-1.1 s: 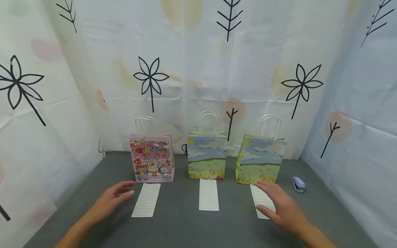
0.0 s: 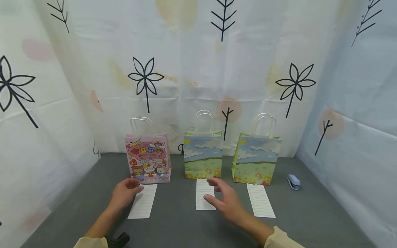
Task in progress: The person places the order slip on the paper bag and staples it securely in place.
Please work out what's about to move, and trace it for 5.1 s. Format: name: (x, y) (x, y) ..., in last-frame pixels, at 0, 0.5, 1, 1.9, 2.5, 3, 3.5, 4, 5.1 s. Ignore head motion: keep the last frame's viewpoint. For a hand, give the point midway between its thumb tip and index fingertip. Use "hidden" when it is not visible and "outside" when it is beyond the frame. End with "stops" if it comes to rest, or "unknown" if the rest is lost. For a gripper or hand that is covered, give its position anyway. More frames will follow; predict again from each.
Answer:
white lined order slip: (143, 201) (143, 201) (143, 201) (141, 204) (138, 206) (136, 207) (135, 208) (141, 202) (144, 163)
left hand: (138, 186) (137, 187) (139, 189) (139, 191) (138, 193) (138, 192) (138, 194) (139, 187) (138, 154)
right hand: (205, 188) (188, 179) (177, 166) (164, 147) (159, 143) (159, 140) (157, 141) (159, 144) (160, 145)

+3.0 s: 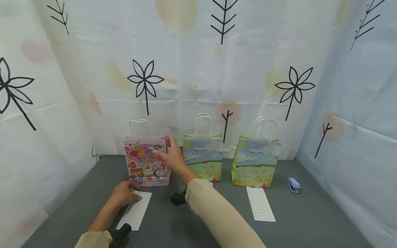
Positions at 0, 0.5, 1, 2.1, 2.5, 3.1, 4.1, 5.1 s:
white lined order slip: (135, 210) (133, 211) (139, 205) (143, 166) (145, 157) stops
left hand: (137, 195) (136, 197) (137, 189) (137, 156) (137, 147) (140, 147) (137, 147) (136, 144)

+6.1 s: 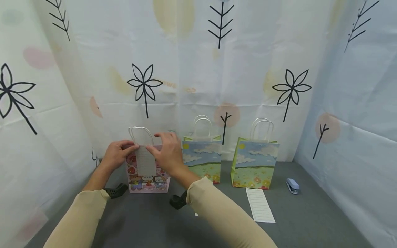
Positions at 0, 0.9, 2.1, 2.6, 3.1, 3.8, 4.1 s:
right hand: (149, 141) (189, 149) (270, 171) (290, 172) (295, 181) (290, 186) (289, 188)

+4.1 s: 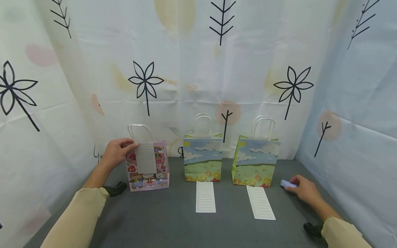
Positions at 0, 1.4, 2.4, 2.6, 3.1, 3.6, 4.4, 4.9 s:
small light blue stapler: (289, 185) (283, 184) (250, 181) (242, 181) (220, 180) (206, 174) (179, 164) (165, 154)
right hand: (290, 187) (283, 189) (249, 186) (241, 186) (218, 185) (203, 180) (176, 169) (162, 159)

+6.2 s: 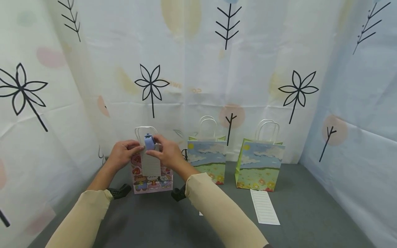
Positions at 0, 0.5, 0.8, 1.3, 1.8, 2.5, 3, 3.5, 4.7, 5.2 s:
small light blue stapler: (150, 143) (148, 143) (147, 143) (148, 145) (149, 146) (150, 147) (150, 147) (150, 149) (188, 168) (212, 177)
right hand: (146, 145) (145, 145) (144, 145) (146, 147) (148, 149) (150, 153) (151, 152) (149, 151) (186, 171) (209, 180)

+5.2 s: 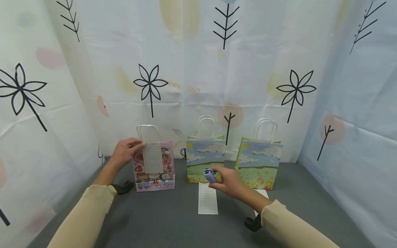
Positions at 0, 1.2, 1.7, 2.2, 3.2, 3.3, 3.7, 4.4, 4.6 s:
small light blue stapler: (211, 176) (264, 188) (282, 187) (293, 187) (296, 190) stops
left hand: (143, 144) (143, 145) (143, 145) (143, 145) (142, 142) (142, 142) (140, 141) (128, 136) (129, 141)
right hand: (208, 179) (262, 191) (281, 191) (294, 190) (300, 189) (301, 189) (305, 187) (307, 183) (303, 181)

